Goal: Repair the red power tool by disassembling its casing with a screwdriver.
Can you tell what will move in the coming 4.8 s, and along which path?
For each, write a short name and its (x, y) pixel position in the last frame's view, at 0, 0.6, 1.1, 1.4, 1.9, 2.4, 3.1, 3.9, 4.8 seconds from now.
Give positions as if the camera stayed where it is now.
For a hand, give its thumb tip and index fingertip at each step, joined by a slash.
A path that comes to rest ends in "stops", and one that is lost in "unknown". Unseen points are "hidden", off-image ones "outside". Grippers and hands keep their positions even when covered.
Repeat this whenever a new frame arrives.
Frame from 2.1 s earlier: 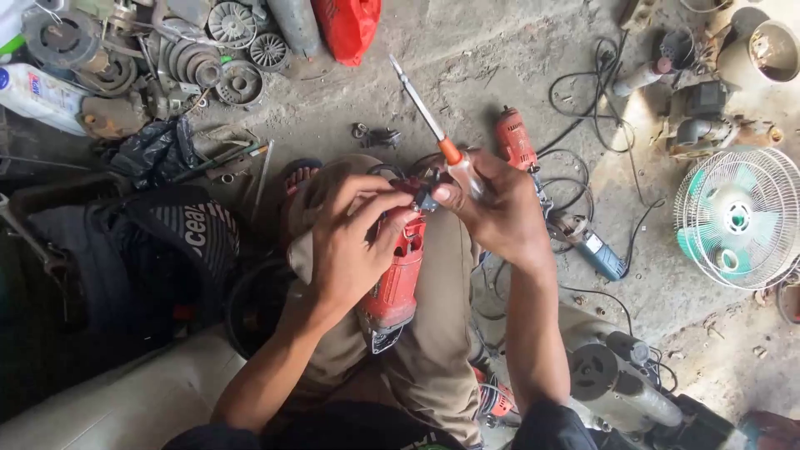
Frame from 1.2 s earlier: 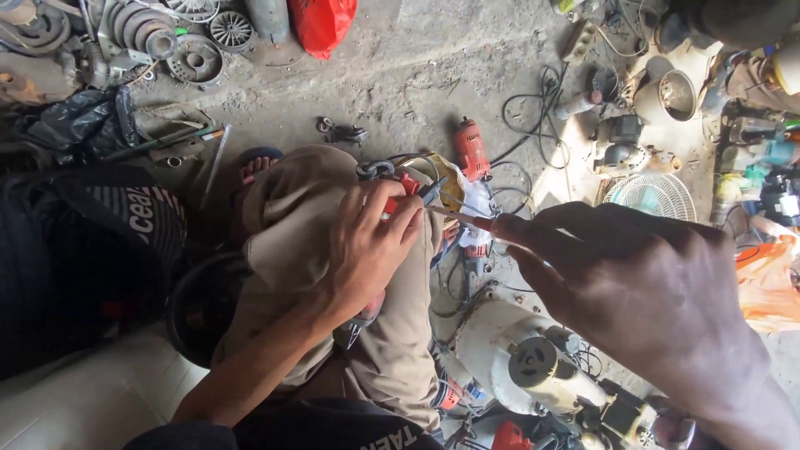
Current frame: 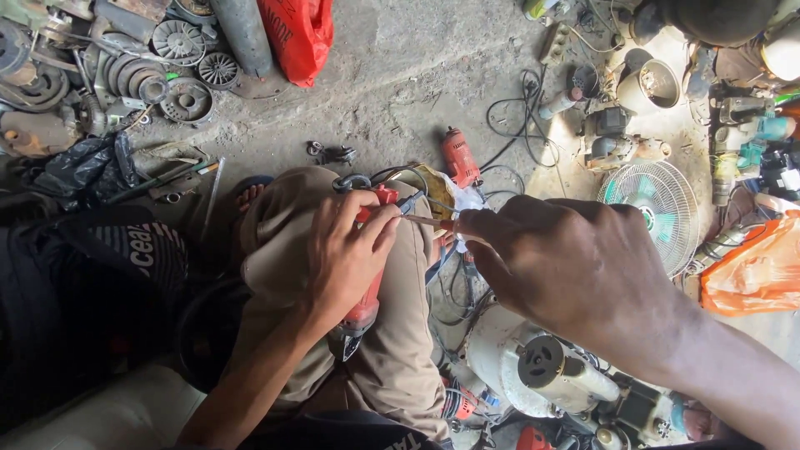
orange and clear screwdriver: (449, 225) (452, 225) (457, 221) (457, 219) (454, 217) (452, 221) (448, 214) (459, 216) (460, 214)
right hand: (469, 236)/(480, 234) (466, 227)/(455, 151) (469, 248)/(458, 191) (478, 227)/(482, 217) (487, 235)/(457, 157) (484, 242)/(470, 228) (470, 223)/(517, 211) (477, 241)/(468, 141) (500, 207)/(489, 209)

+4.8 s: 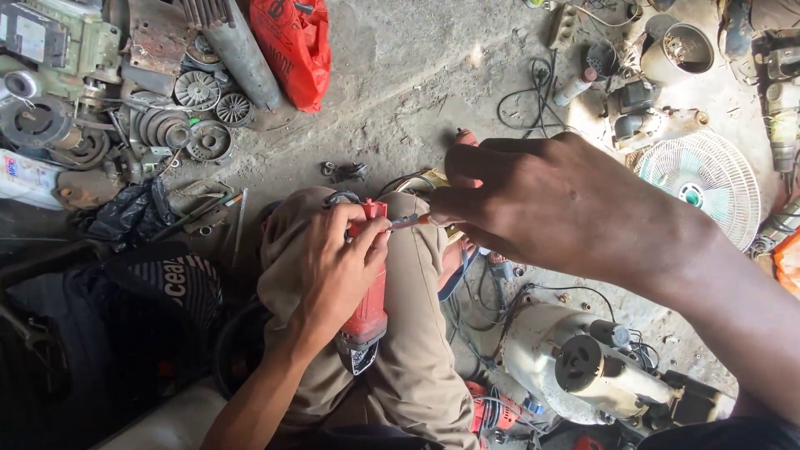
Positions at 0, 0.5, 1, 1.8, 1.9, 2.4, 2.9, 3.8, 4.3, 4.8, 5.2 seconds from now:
orange and clear screwdriver: (425, 219) (455, 145) (415, 163) (413, 148) (410, 146) (416, 114) (442, 119) (447, 220) (444, 220) (441, 219) (437, 220)
small black switch: (405, 221) (405, 221) (397, 202) (397, 195) (397, 195) (373, 178) (372, 177) (362, 185) (362, 177) (363, 186) (360, 187)
left hand: (376, 231)/(387, 221) (383, 232)/(385, 224) (376, 230)/(377, 223) (318, 234)/(321, 231) (322, 237)/(325, 230) (325, 194)/(347, 189) (387, 198)/(364, 212) (373, 170)/(364, 196) (374, 179)/(367, 196) (373, 172)/(368, 192) (378, 174)/(374, 192)
right hand: (465, 208)/(453, 211) (461, 185)/(444, 191) (394, 209)/(418, 200) (396, 205)/(416, 195) (393, 206)/(411, 191) (386, 181)/(388, 158) (398, 180)/(397, 168) (466, 235)/(469, 220) (475, 225)/(469, 222) (455, 237)/(465, 212) (453, 236)/(469, 223)

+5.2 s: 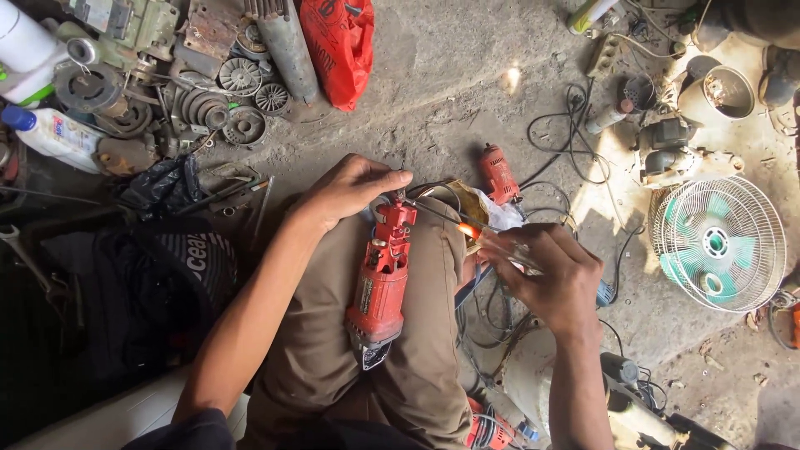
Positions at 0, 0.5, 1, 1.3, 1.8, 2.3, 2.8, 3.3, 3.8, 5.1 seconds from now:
orange and clear screwdriver: (469, 230) (471, 230) (472, 230) (471, 232) (470, 228) (469, 230) (474, 228) (445, 199) (425, 190) (443, 181)
left hand: (416, 178)/(408, 195) (416, 176)/(409, 193) (414, 181)/(410, 196) (416, 182)/(413, 198) (416, 182)/(411, 199) (412, 179)/(407, 196) (412, 181)/(409, 195) (415, 176)/(406, 196) (420, 175)/(396, 200) (407, 168)/(386, 202)
right hand: (483, 247)/(500, 237) (487, 248)/(505, 247) (482, 247)/(504, 243) (486, 237)/(493, 243) (477, 239)/(489, 229) (468, 241)/(479, 220) (498, 236)/(481, 224) (422, 206)/(430, 207) (402, 203)/(404, 203) (397, 202)/(409, 199)

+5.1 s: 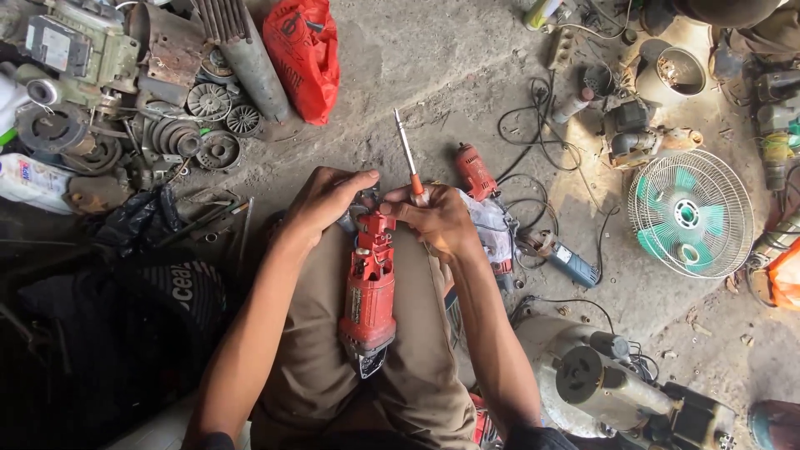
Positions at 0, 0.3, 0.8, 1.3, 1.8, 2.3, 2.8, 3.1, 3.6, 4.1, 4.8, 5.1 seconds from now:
red angle grinder body: (371, 290) (372, 289) (370, 288) (370, 288) (368, 283) (365, 275) (356, 265) (365, 276) (376, 286) (420, 306) (421, 303) (417, 300)
orange and clear screwdriver: (416, 184) (420, 185) (421, 182) (419, 188) (421, 192) (422, 180) (439, 173) (433, 178) (436, 226) (476, 262) (491, 276) (494, 276)
small black switch: (368, 198) (363, 194) (312, 177) (325, 170) (345, 170) (344, 175) (301, 225) (305, 253) (331, 264) (375, 302) stops
left hand: (380, 175)/(364, 210) (378, 170)/(363, 200) (300, 171)/(328, 179) (362, 175)/(362, 183) (375, 202)/(377, 198) (376, 200)/(377, 200) (337, 208)/(342, 208) (332, 235)/(340, 227) (353, 247)/(367, 232) (413, 308)/(411, 280) (416, 303)/(406, 272) (417, 304)/(402, 277)
right hand: (374, 209)/(386, 205) (382, 206)/(391, 201) (394, 209)/(398, 210) (390, 200)/(393, 207) (392, 200)/(393, 202) (397, 191)/(393, 200) (425, 209)/(417, 200) (415, 207)/(405, 207) (405, 229)/(403, 226) (458, 271)/(440, 263) (453, 280)/(455, 282) (458, 276)/(457, 278)

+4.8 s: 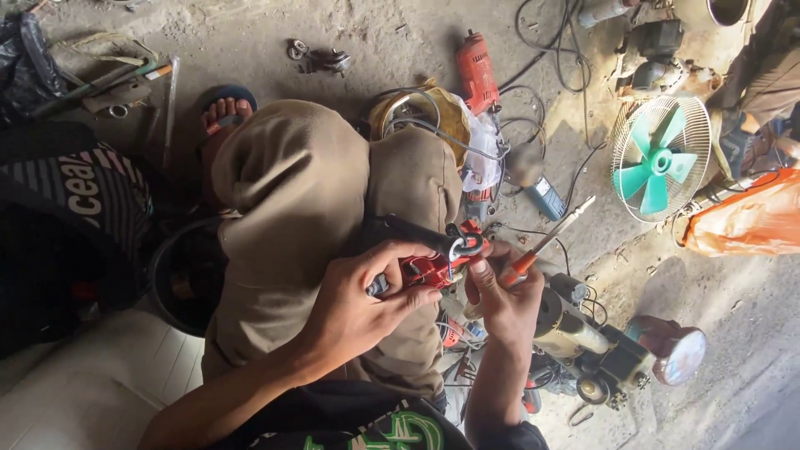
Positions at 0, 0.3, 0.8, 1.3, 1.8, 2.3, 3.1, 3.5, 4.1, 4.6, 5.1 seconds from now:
red angle grinder body: (428, 271) (425, 272) (421, 277) (416, 277) (419, 279) (405, 295) (393, 301) stops
orange and clear screwdriver: (525, 261) (536, 270) (539, 280) (533, 286) (522, 288) (494, 311) (489, 308) stops
small black switch: (378, 285) (378, 282) (380, 277) (380, 271) (380, 268) (376, 264) (365, 240) (368, 243) (358, 242) stops
left hand: (440, 296)/(429, 253) (439, 297)/(423, 260) (432, 298)/(433, 253) (434, 300)/(433, 250) (438, 297)/(430, 253) (431, 292)/(429, 250) (421, 239)/(416, 250) (422, 239)/(414, 245) (409, 249)/(401, 264) (414, 254)/(415, 249) (419, 261)/(416, 245)
right hand: (477, 258)/(475, 256) (490, 262)/(484, 259) (492, 258)/(483, 266) (488, 264)/(475, 274) (462, 274)/(449, 277) (455, 278)/(455, 269) (437, 275)/(443, 279) (429, 285)/(436, 282) (431, 289)/(435, 291) stops

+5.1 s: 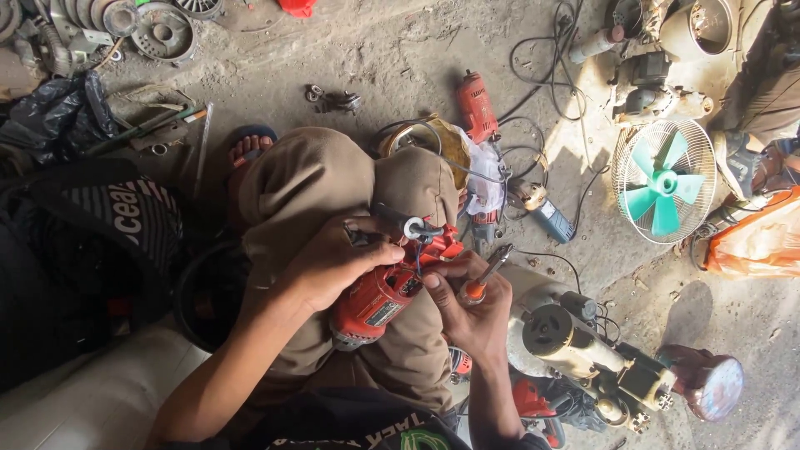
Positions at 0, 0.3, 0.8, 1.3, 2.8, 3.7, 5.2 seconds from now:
red angle grinder body: (384, 288) (386, 287) (387, 287) (386, 288) (425, 275) (426, 277) (391, 290)
orange and clear screwdriver: (475, 288) (475, 285) (476, 283) (492, 283) (467, 236) (489, 259) (471, 282)
small black switch: (358, 236) (354, 238) (351, 240) (344, 239) (376, 272) (372, 276) hidden
left hand: (412, 251)/(410, 240) (404, 236)/(404, 233) (409, 228)/(403, 227) (390, 234)/(397, 239) (403, 256)/(413, 268) (402, 244)/(409, 242) (364, 246)/(374, 247)
right hand: (423, 271)/(426, 276) (425, 268)/(427, 272) (423, 268)/(425, 273) (454, 271)/(435, 270) (426, 258)/(425, 244) (444, 277)/(441, 274) (434, 265)/(428, 256)

